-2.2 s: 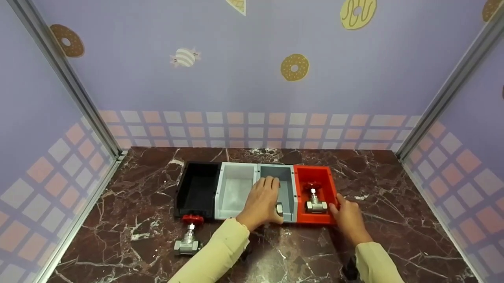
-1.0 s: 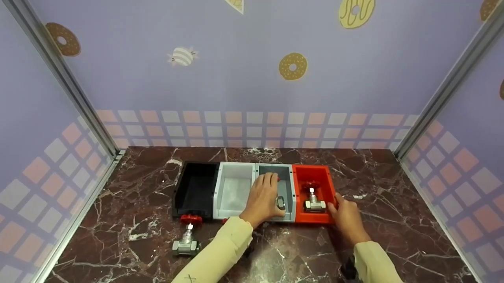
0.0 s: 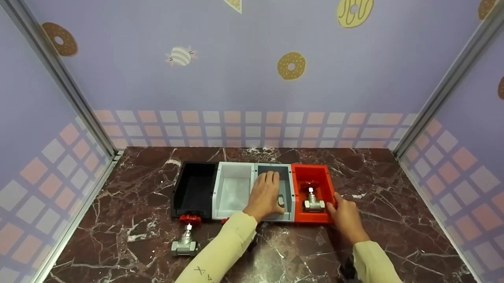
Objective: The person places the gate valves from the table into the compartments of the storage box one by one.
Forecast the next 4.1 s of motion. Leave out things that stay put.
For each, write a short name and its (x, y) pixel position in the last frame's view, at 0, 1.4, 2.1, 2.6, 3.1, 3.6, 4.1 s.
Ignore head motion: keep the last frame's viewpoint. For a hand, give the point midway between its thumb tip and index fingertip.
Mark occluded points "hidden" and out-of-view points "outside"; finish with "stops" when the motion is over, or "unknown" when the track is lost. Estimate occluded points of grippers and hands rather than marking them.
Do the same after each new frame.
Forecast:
left hand: (278, 189) (280, 189) (280, 191) (280, 191) (277, 188) (273, 186) (267, 190)
right hand: (326, 197) (326, 198) (327, 197) (326, 197) (327, 196) (325, 195) (330, 187)

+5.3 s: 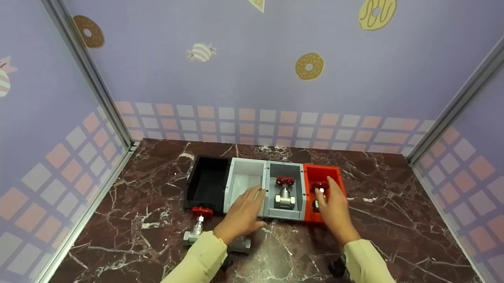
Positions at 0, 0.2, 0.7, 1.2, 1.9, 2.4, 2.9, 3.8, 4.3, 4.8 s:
left hand: (263, 203) (261, 207) (254, 216) (252, 224) (248, 230) stops
right hand: (319, 180) (315, 179) (302, 181) (287, 184) (275, 188) (267, 189) (261, 189) (261, 186) (259, 188) (258, 190)

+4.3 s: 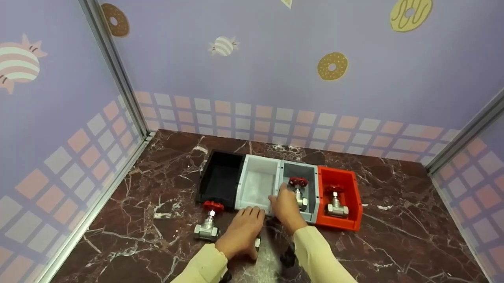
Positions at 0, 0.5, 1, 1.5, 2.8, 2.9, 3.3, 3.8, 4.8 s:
metal gate valve with red handwheel: (255, 241) (257, 240) (258, 238) (257, 232) (262, 213) (263, 212) (264, 208) (263, 200) (264, 192)
left hand: (257, 232) (259, 231) (260, 229) (260, 223) (263, 206) (263, 205) (264, 200) (263, 191) (263, 185)

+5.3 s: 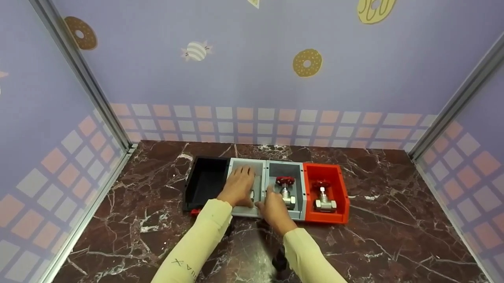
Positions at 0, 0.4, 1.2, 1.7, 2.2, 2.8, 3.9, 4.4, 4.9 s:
left hand: (250, 185) (251, 185) (252, 185) (251, 183) (249, 178) (245, 185) (221, 207) (209, 221) (205, 226)
right hand: (258, 192) (258, 192) (258, 194) (258, 193) (258, 194) (261, 188) (236, 182) (227, 186) (223, 187)

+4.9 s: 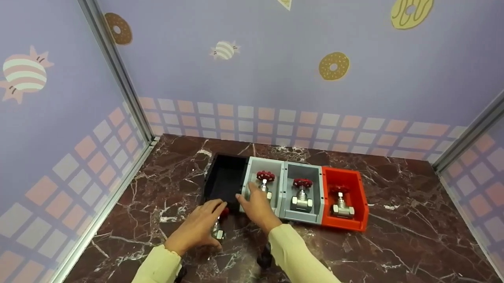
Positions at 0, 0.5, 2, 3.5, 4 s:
metal gate valve with red handwheel: (217, 226) (217, 226) (220, 227) (226, 218) (230, 209)
left hand: (222, 221) (221, 222) (220, 222) (220, 211) (222, 202)

